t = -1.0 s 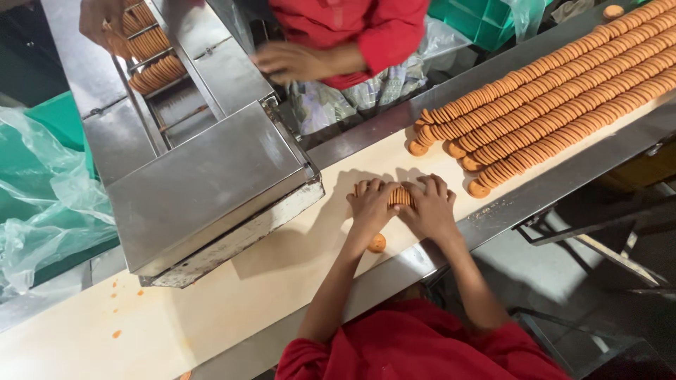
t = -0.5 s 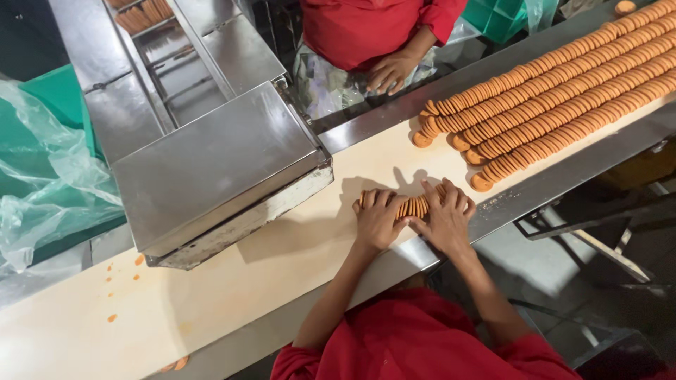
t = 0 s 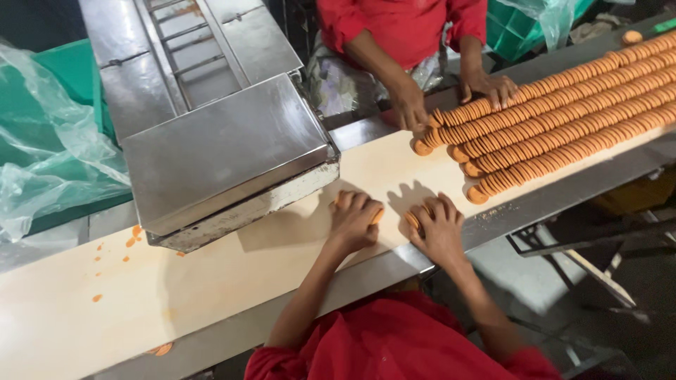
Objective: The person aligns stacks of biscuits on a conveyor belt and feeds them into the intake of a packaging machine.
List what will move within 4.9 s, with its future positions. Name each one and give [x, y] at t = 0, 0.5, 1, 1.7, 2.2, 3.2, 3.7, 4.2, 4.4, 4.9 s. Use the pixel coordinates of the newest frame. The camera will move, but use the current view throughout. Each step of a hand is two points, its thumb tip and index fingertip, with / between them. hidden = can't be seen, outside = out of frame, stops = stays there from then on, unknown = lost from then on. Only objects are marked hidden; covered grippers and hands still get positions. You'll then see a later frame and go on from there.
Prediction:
stack of orange biscuits: [357, 209] [168, 188] [152, 175] [208, 93] hidden hidden hidden hidden hidden hidden
stack of orange biscuits: [428, 214] [302, 146] [226, 117] [190, 63] hidden hidden hidden hidden hidden hidden
stack of orange biscuits: [504, 182] [504, 182] [504, 182] [504, 182] [504, 182] [504, 182] [474, 194] [447, 206] [439, 206] [349, 223]
stack of orange biscuits: [547, 163] [547, 163] [547, 163] [547, 163] [547, 163] [547, 163] [547, 163] [547, 163] [467, 198] [390, 216]
left hand: [373, 229]/[381, 211] [210, 189]/[194, 171] [192, 174]/[179, 154] [234, 116]/[216, 110] [299, 232]/[275, 203] [417, 228]/[426, 213] [452, 234]/[446, 214] [445, 226]/[437, 197] [435, 225]/[431, 199] [382, 241]/[369, 212]
right hand: [412, 230]/[414, 211] [279, 183]/[256, 168] [204, 138]/[199, 115] [257, 153]/[260, 140] [319, 224]/[314, 208] [444, 201]/[445, 176] unknown

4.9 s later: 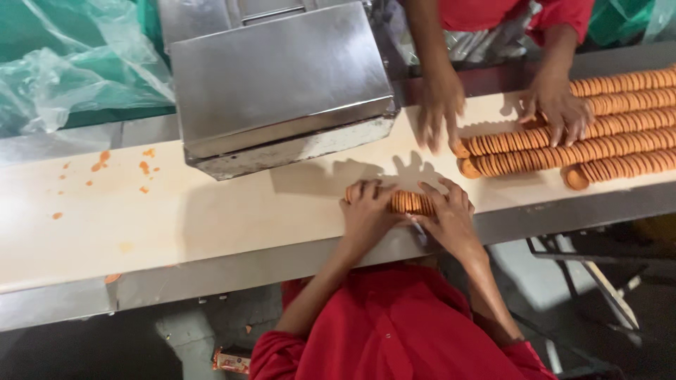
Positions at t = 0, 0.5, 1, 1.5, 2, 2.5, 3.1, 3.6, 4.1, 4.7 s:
stack of orange biscuits: [372, 197] [289, 217] [87, 103] [137, 56] outside outside outside hidden hidden hidden
stack of orange biscuits: [423, 203] [459, 194] [255, 18] [252, 16] outside outside hidden hidden hidden hidden
stack of orange biscuits: [494, 165] [494, 165] [494, 165] [494, 165] [494, 165] [494, 165] [466, 168] [443, 163] [425, 156] [337, 201]
stack of orange biscuits: [544, 158] [544, 158] [544, 158] [544, 158] [544, 158] [544, 158] [498, 166] [468, 165] [470, 186] [302, 61]
single round biscuit: hidden [382, 209] [382, 209] [382, 209] [382, 209] [359, 184] hidden hidden hidden hidden
left hand: [400, 220]/[395, 186] [361, 217]/[355, 189] [229, 95]/[210, 70] [244, 72]/[233, 46] [298, 25]/outside [361, 191]/[360, 170] [428, 185]/[431, 155] [421, 181]/[425, 149] [419, 172]/[431, 155] [370, 194]/[373, 178]
right hand: [415, 218]/[422, 185] [437, 211]/[438, 188] [249, 50]/[233, 19] [257, 54]/[250, 19] [302, 75]/[302, 48] [387, 182]/[389, 159] [516, 178]/[514, 158] [454, 169]/[459, 152] [443, 202]/[449, 181] [303, 102]/[282, 57]

